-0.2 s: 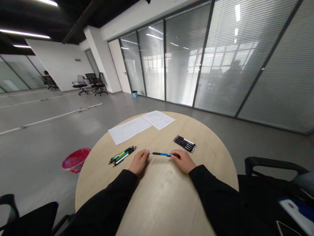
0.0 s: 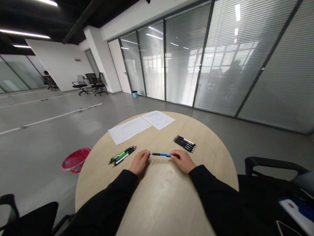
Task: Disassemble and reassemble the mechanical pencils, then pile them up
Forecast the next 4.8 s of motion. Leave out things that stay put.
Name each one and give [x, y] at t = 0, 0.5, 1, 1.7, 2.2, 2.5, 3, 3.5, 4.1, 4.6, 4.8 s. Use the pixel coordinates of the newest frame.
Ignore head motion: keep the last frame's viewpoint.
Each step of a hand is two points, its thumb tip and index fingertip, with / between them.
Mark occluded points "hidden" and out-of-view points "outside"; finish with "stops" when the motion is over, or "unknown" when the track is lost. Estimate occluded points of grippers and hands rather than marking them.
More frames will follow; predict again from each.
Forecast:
left hand: [151, 151]/[148, 159] [152, 153]/[150, 159] [153, 156]/[152, 157] [153, 153]/[150, 162] [154, 158]/[152, 157] [152, 152]/[151, 159] [154, 156]/[152, 160] [153, 153]/[151, 161] [154, 158]/[152, 158] stops

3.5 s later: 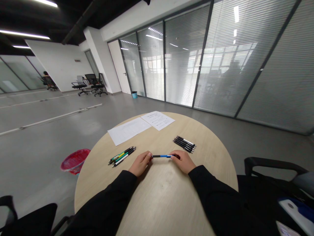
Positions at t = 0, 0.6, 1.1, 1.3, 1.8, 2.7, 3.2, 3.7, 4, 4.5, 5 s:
left hand: [152, 153]/[151, 162] [154, 159]/[152, 158] [153, 155]/[149, 164] [154, 156]/[151, 162] [153, 155]/[152, 160] [154, 157]/[152, 160] [152, 154]/[150, 155] [155, 149]/[156, 150] [159, 151]/[159, 151] [160, 153]/[161, 154] [160, 153]/[159, 154]
right hand: [172, 157]/[169, 157] [171, 157]/[169, 157] [172, 157]/[169, 157] [172, 157]/[169, 157] [171, 157]/[169, 157] [171, 157]/[169, 158] [170, 160]/[167, 158] [162, 171]/[158, 172] stops

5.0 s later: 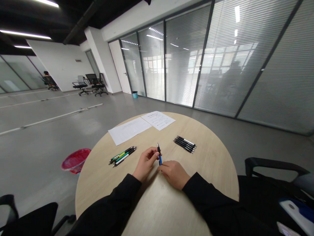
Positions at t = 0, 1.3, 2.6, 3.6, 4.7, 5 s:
blue mechanical pencil with black grip: [160, 158] [167, 153] [182, 148] stops
left hand: [160, 153]/[160, 154] [155, 154]/[154, 156] [155, 156]/[154, 155] [150, 156]/[151, 157] [133, 152]/[133, 151] [133, 152]/[134, 150]
right hand: [162, 171]/[160, 173] [174, 158]/[174, 158] [190, 153]/[190, 154] [182, 156]/[183, 159] [179, 157]/[180, 161] [178, 157]/[179, 160]

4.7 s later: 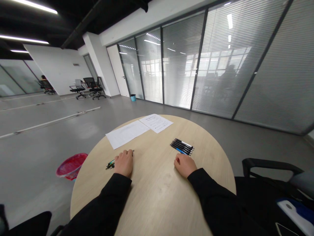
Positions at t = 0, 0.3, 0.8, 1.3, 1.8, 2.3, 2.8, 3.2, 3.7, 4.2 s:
white mechanical pencil with black grip: [123, 161] [124, 160] [128, 161] [148, 165] [164, 162] [162, 161] [160, 158] stops
left hand: [131, 155]/[131, 154] [130, 156]/[132, 154] [136, 157]/[136, 158] [156, 165]/[158, 164] [158, 164]/[158, 165] [154, 161]/[152, 162] [152, 158]/[149, 161] stops
right hand: [177, 160]/[178, 163] [176, 160]/[177, 163] [172, 164]/[172, 166] [169, 165]/[167, 162] [165, 164]/[164, 163] [167, 162]/[166, 163] [168, 161]/[166, 160] [170, 159]/[167, 158] [170, 159]/[167, 159] [172, 157]/[170, 156]

